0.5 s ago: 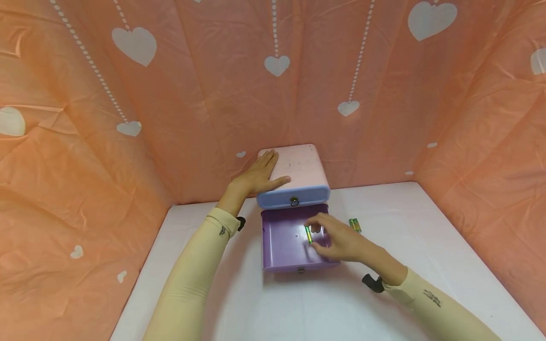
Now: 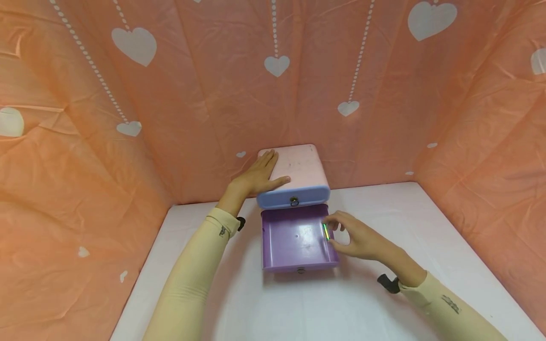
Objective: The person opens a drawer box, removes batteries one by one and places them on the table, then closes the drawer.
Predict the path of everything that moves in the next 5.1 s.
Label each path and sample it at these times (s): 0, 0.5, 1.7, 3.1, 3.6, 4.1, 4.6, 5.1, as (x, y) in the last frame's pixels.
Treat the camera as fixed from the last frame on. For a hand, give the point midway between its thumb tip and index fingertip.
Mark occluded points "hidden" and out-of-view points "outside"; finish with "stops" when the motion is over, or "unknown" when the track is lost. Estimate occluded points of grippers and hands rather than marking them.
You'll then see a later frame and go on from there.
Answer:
green and gold battery: (326, 231) (342, 229) (365, 241) (364, 246) stops
right hand: (324, 234) (340, 231) (363, 242) (361, 247) (360, 248) (359, 246) (358, 240) (349, 243)

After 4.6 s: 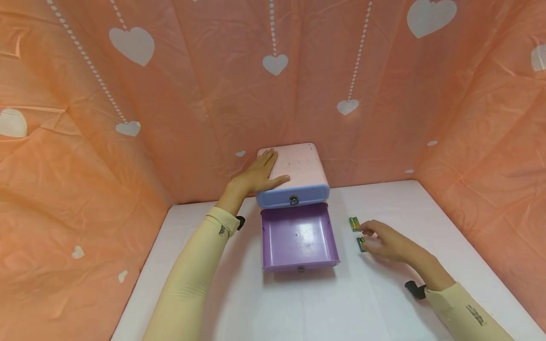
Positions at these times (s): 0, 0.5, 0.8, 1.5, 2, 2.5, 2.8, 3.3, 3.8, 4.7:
right hand: (358, 239) (348, 241) (344, 243) (332, 258) (321, 271) (311, 289) (307, 290) (306, 287) (302, 288) (298, 282)

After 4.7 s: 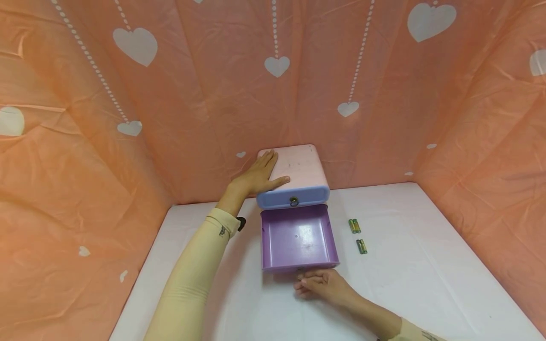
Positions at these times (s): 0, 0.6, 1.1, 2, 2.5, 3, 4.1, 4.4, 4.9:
purple drawer with ring pull: (299, 241) (299, 240) (298, 238) (298, 233) (297, 230) (296, 227) (294, 220) stops
right hand: (297, 282) (297, 280) (297, 278) (294, 264) (293, 254) (292, 246) (289, 232) (289, 229) (290, 224)

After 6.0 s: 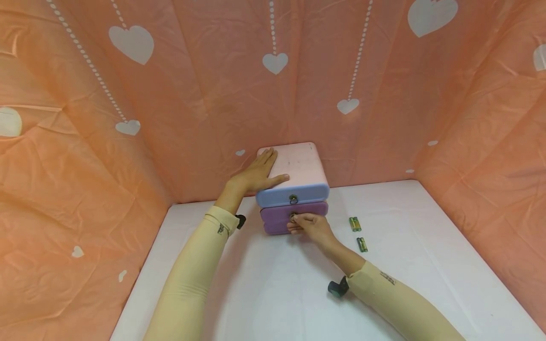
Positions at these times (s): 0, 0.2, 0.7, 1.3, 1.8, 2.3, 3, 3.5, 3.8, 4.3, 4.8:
right hand: (289, 219) (289, 218) (288, 217) (289, 221) (296, 229) (297, 233) (294, 236) (293, 237) (292, 236) stops

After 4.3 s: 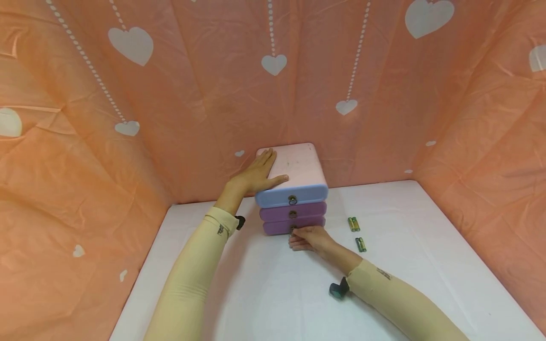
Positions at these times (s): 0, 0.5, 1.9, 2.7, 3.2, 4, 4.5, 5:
purple drawer with ring pull: (293, 226) (293, 226) (294, 228) (294, 231) (294, 232) (294, 235) (295, 237) (296, 239)
right hand: (289, 234) (289, 234) (290, 236) (291, 241) (291, 245) (292, 254) (292, 257) (292, 263)

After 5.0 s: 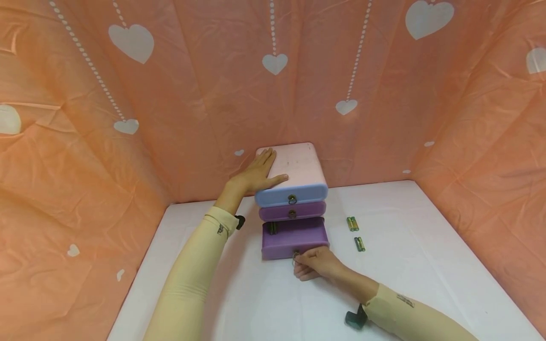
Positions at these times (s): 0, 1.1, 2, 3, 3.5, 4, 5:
purple drawer with ring pull: (295, 239) (296, 244) (297, 248) stops
right hand: (292, 262) (293, 272) (295, 281) (297, 289) (297, 291) (298, 294) (289, 291)

